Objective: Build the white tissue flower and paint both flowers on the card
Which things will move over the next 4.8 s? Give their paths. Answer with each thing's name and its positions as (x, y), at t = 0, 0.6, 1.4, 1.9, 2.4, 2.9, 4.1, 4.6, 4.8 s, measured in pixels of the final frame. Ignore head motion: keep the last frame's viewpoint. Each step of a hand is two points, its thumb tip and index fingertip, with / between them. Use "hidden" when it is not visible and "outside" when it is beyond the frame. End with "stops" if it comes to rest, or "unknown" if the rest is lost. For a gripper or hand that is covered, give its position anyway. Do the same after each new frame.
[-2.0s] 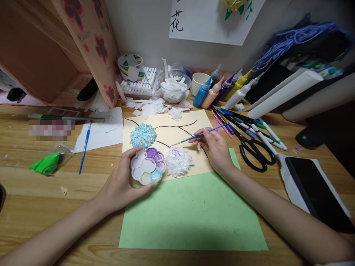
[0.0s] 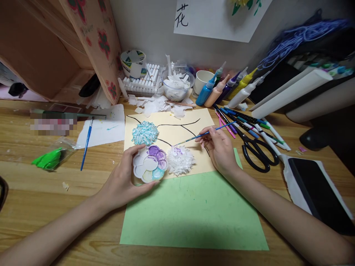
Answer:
thin blue paintbrush: (204, 134) (204, 135) (204, 135) (205, 135) (205, 156) (214, 148) (220, 143) (204, 158) (208, 157)
right hand: (211, 127)/(203, 133) (212, 127)/(203, 133) (211, 128)/(202, 134) (212, 127)/(203, 134) (201, 157)/(189, 155) (215, 149)/(202, 147) (222, 141)/(213, 144) (202, 160)/(189, 157) (206, 158)/(195, 157)

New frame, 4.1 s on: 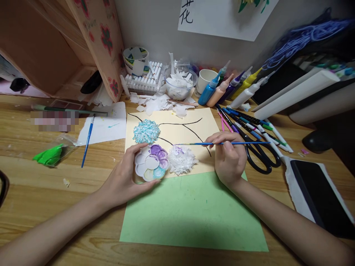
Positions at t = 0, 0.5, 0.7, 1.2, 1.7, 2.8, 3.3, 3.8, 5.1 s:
thin blue paintbrush: (223, 143) (207, 158) (210, 157) (210, 155) (220, 142) (222, 147) (220, 148) (220, 148) (207, 165)
right hand: (225, 141)/(215, 143) (204, 159)/(191, 156) (209, 158)/(197, 156) (207, 157)/(196, 155) (220, 139)/(216, 142) (217, 145)/(208, 147) (216, 145)/(208, 148) (218, 146)/(211, 150) (201, 167)/(191, 165)

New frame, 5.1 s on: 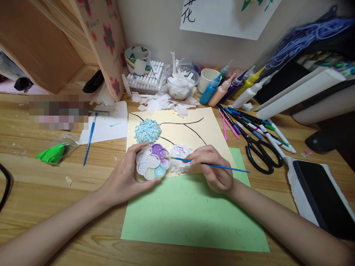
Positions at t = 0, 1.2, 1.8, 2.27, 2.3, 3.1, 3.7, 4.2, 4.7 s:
thin blue paintbrush: (208, 164) (228, 151) (223, 150) (221, 150) (223, 151) (220, 160) (221, 147) stops
right hand: (202, 166)/(192, 165) (222, 149)/(213, 151) (216, 149)/(207, 151) (217, 150)/(208, 152) (218, 150)/(209, 153) (215, 162)/(205, 159) (214, 146)/(210, 147) stops

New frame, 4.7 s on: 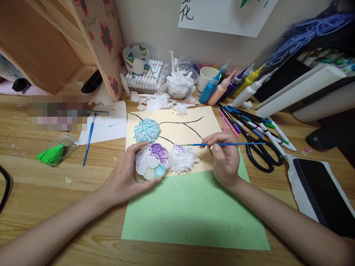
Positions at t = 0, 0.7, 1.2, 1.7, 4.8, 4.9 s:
white flower-shaped paint palette: (152, 161) (152, 161) (153, 161) (153, 162) (145, 165) (145, 165)
thin blue paintbrush: (222, 144) (222, 145) (217, 159) (207, 162) (227, 145) (230, 144)
right hand: (215, 144)/(210, 145) (216, 143)/(211, 144) (208, 158)/(199, 158) (200, 165)/(188, 163) (225, 142)/(214, 146) (225, 142)/(215, 146)

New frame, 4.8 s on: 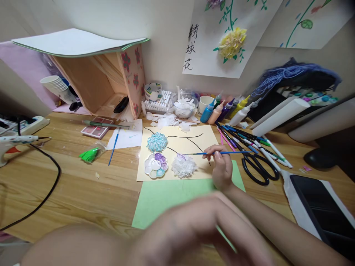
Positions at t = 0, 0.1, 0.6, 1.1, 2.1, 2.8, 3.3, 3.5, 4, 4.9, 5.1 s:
white flower-shaped paint palette: (156, 166) (156, 166) (156, 166) (160, 166) (164, 165) stops
thin blue paintbrush: (218, 153) (220, 152) (217, 152) (217, 152) (205, 146) (207, 146) (207, 147) (207, 146) (212, 147) (213, 149) (214, 149)
right hand: (216, 151)/(208, 154) (217, 151)/(209, 154) (217, 151)/(210, 153) (217, 151)/(210, 154) (209, 144)/(207, 146) (208, 145)/(206, 147) (210, 145)/(208, 147) (210, 145)/(208, 147) (207, 146)/(203, 147) (208, 148)/(204, 151) (211, 148)/(206, 151)

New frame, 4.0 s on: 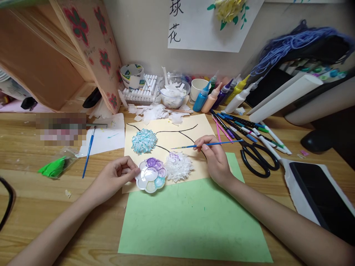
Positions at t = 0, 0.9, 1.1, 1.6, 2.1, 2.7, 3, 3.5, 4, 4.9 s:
thin blue paintbrush: (209, 144) (210, 147) (212, 147) (210, 146) (215, 145) (210, 144) (216, 148) (193, 177) (207, 162) (211, 158)
right hand: (203, 143)/(198, 145) (205, 146)/(200, 150) (208, 146)/(202, 150) (205, 145)/(199, 149) (209, 144)/(204, 147) (207, 143)/(203, 146) (210, 149)/(204, 151) (187, 175)/(175, 175) (202, 163)/(191, 164) (204, 157)/(198, 160)

